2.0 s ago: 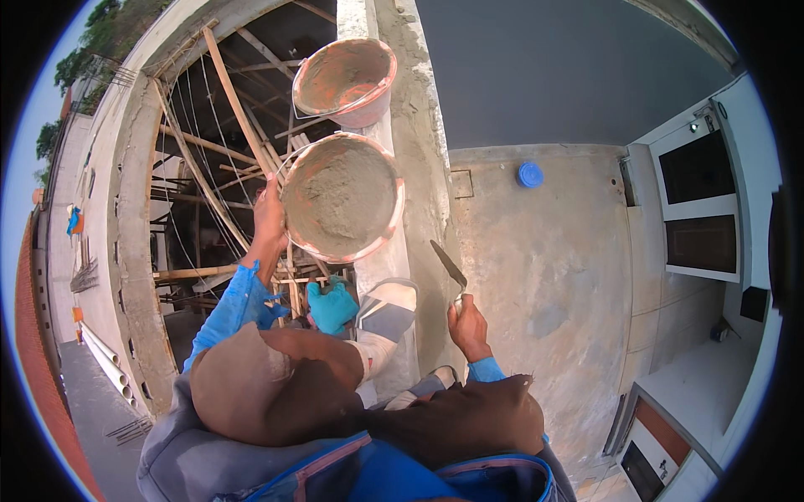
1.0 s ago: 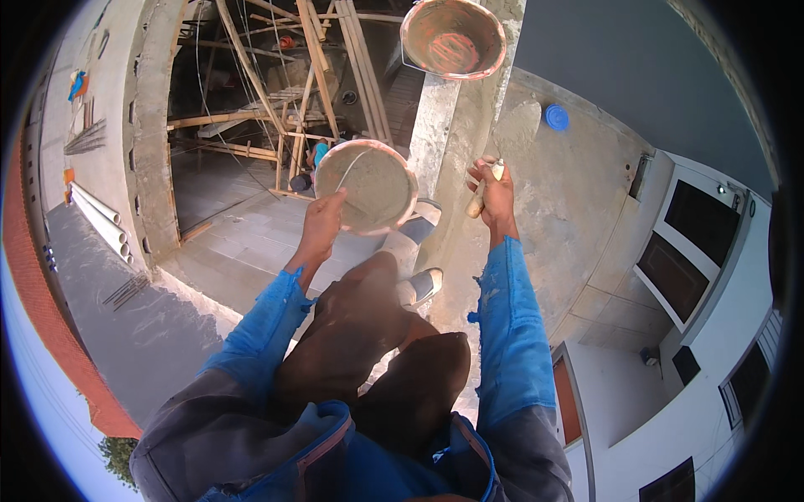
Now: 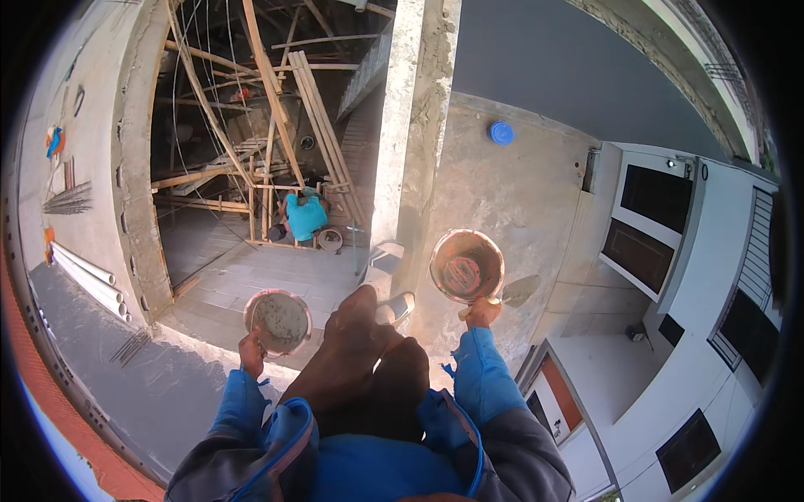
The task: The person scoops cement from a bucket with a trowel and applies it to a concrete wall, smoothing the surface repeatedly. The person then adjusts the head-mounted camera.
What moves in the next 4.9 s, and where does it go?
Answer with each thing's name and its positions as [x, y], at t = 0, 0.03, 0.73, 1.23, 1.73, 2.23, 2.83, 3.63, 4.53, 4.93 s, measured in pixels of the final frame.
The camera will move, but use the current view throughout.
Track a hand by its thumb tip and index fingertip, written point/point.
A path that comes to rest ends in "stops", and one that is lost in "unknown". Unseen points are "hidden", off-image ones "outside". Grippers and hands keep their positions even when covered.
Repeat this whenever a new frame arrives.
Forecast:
orange bucket of cement: [278, 321] [275, 321] [241, 207] [240, 95] outside outside outside outside outside outside
empty orange bucket: [467, 266] [472, 275] [546, 290] [571, 197] outside hidden outside stops
trowel with wooden handle: [510, 296] [515, 303] [578, 335] [617, 254] [651, 46] hidden outside [606, 28] [571, 81] [548, 84]
left hand: [255, 328]/[261, 333] [253, 324]/[260, 328] [207, 206]/[216, 215] [207, 91]/[214, 105] outside outside outside outside outside outside
right hand: [477, 292]/[488, 292] [483, 296]/[493, 297] [545, 328]/[554, 328] [576, 249]/[584, 254] [619, 33]/[623, 43] unknown

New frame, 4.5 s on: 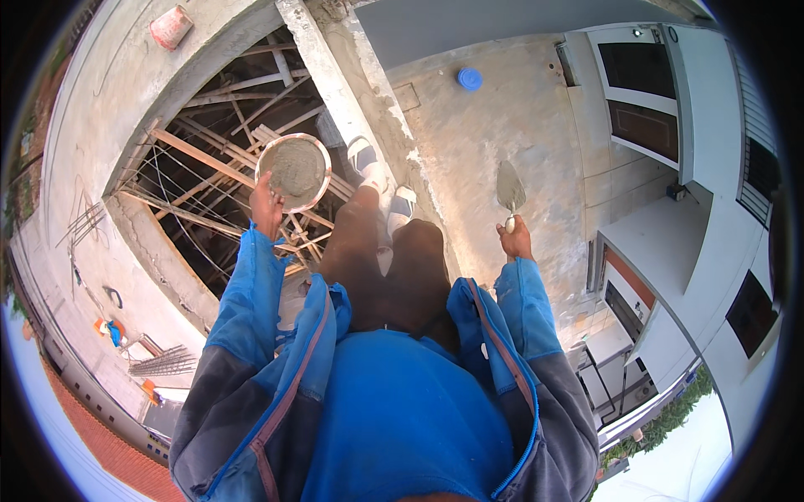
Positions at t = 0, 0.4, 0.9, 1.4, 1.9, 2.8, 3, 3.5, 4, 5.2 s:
orange bucket of cement: [294, 172] [314, 163] [337, 124] [356, 113] [356, 113] [350, 112] [351, 113] [352, 130] [361, 131] [368, 134]
trowel with wooden handle: [511, 197] [495, 202] [489, 219] [453, 177] [453, 190] [386, 88] [387, 90] [385, 109] [373, 130] [398, 155]
left hand: [268, 171]/[270, 178] [289, 152]/[289, 161] [323, 115]/[322, 121] [333, 110]/[336, 117] [326, 108]/[333, 114] [309, 116]/[318, 120] [312, 112]/[319, 119] [320, 114]/[320, 120] [331, 120]/[333, 125] [343, 122]/[341, 124]
right hand: [498, 225]/[509, 220] [485, 230]/[495, 224] [479, 242]/[489, 236] [447, 202]/[456, 198] [446, 212]/[454, 207] [376, 102]/[379, 97] [375, 100]/[377, 95] [378, 133]/[380, 122] [393, 143]/[391, 133] [408, 163]/[406, 168]

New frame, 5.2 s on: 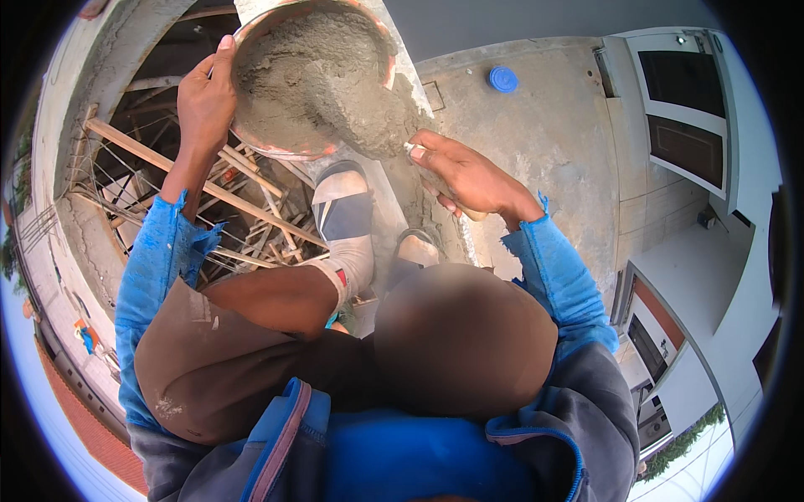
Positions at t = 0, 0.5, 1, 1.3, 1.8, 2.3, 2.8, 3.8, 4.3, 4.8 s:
orange bucket of cement: [312, 78] [273, 74] [259, 67] [261, 67] [263, 68] [260, 69] [257, 63] [281, 68] [307, 73] [311, 73]
trowel with wooden handle: [388, 132] [500, 195] [461, 233] [450, 220] [439, 184] [427, 238] [452, 287] [435, 234] [386, 55] [322, 115]
left hand: [231, 43]/[243, 59] [194, 50]/[212, 55] [187, 52]/[207, 56] [188, 51]/[207, 56] [189, 53]/[207, 57] [187, 56]/[205, 61] [188, 48]/[206, 53] [202, 42]/[220, 48] [227, 37]/[245, 45] [234, 33]/[250, 47]
right hand: [417, 155]/[412, 169] [506, 229]/[500, 235] [461, 255]/[466, 250] [457, 242]/[460, 238] [450, 201]/[456, 197] [441, 248]/[440, 253] [465, 300]/[468, 299] [451, 239]/[453, 243] [429, 119]/[436, 108] [373, 133]/[369, 147]

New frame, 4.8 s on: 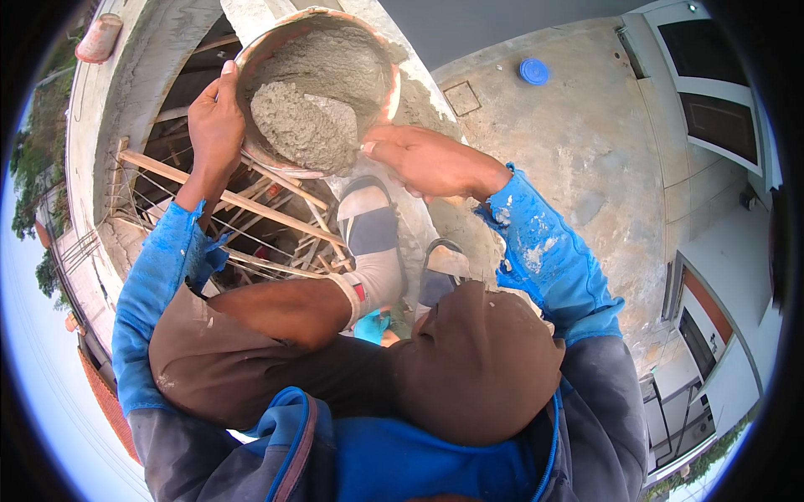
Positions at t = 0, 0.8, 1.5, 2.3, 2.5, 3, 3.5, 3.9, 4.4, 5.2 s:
orange bucket of cement: [315, 93] [301, 90] [301, 91] [298, 90] [294, 92] [291, 90] [314, 94] [326, 98] [305, 95] [294, 92]
trowel with wooden handle: [327, 134] [420, 177] [443, 188] [422, 134] [438, 175] [492, 268] [392, 56] [333, 133] [486, 147] [472, 193]
left hand: [231, 67]/[252, 77] [214, 75]/[235, 80] [214, 71]/[235, 77] [212, 73]/[228, 76] [208, 76]/[226, 79] [209, 74]/[227, 79] [227, 72]/[247, 76] [247, 64]/[266, 79] [218, 75]/[239, 80] [211, 78]/[231, 80]
right hand: [378, 146]/[380, 160] [434, 189]/[441, 192] [459, 197]/[462, 202] [440, 136]/[447, 142] [457, 179]/[458, 183] [508, 273]/[512, 277] [452, 111]/[454, 94] [370, 154]/[372, 150] [506, 185]/[506, 187] [481, 215]/[477, 222]

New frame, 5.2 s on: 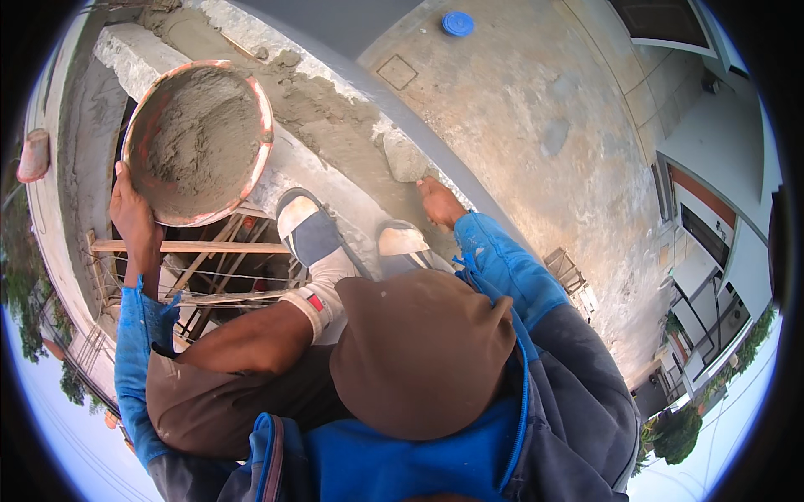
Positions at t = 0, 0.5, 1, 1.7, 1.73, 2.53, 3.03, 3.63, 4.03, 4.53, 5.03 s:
orange bucket of cement: [197, 143] [193, 143] [192, 144] [192, 146] [191, 145] [188, 142] [188, 142] [186, 141] stops
trowel with wooden handle: [408, 164] [449, 222] [479, 250] [449, 183] [443, 177] [415, 172] [457, 225] [486, 264] [495, 258] [493, 253] [466, 227]
left hand: [122, 166]/[142, 157] [119, 168]/[138, 158] [118, 167]/[135, 159] [116, 168]/[139, 160] [116, 168]/[139, 161] [117, 165]/[136, 157] [115, 163]/[135, 156] [115, 164]/[133, 157] stops
right hand: [424, 183]/[425, 191] [455, 235]/[452, 247] [481, 264]/[479, 270] [462, 192]/[456, 204] [456, 187]/[450, 199] [425, 188]/[427, 194] [461, 239]/[458, 250] [488, 277]/[484, 285] [497, 270]/[490, 279] [499, 269]/[490, 278] [454, 242]/[444, 253]

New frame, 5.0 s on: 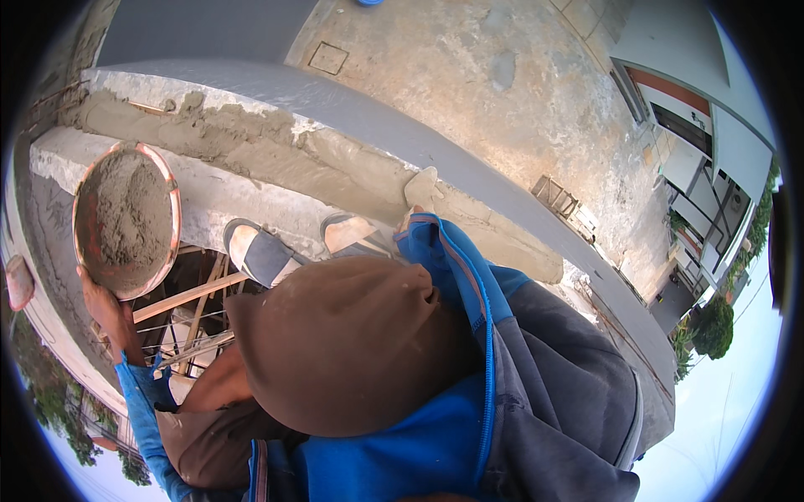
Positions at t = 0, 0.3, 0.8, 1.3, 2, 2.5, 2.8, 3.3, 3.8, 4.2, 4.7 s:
orange bucket of cement: [127, 221] [127, 221] [124, 222] [127, 222] [133, 217] [137, 212] [142, 210] [139, 212] stops
trowel with wooden handle: [421, 192] [384, 169] [439, 202] [424, 186] [301, 151] [295, 142] [126, 156] [158, 244] [249, 98] [269, 124] [310, 144]
left hand: [82, 269]/[92, 256] [82, 270]/[91, 256] [83, 269]/[91, 256] [84, 269]/[95, 255] [83, 265]/[96, 248] [83, 258]/[96, 241] [84, 249]/[102, 236] [86, 255]/[104, 244] [93, 269]/[108, 254] stops
right hand: [413, 211]/[408, 224] [397, 187]/[388, 200] [464, 233]/[457, 240] [422, 208]/[422, 211] [313, 166]/[316, 181] [320, 164]/[326, 154] [179, 161]/[178, 145] [181, 239]/[193, 236] [274, 132]/[281, 118] [291, 134]/[303, 129] [326, 150]/[340, 156]

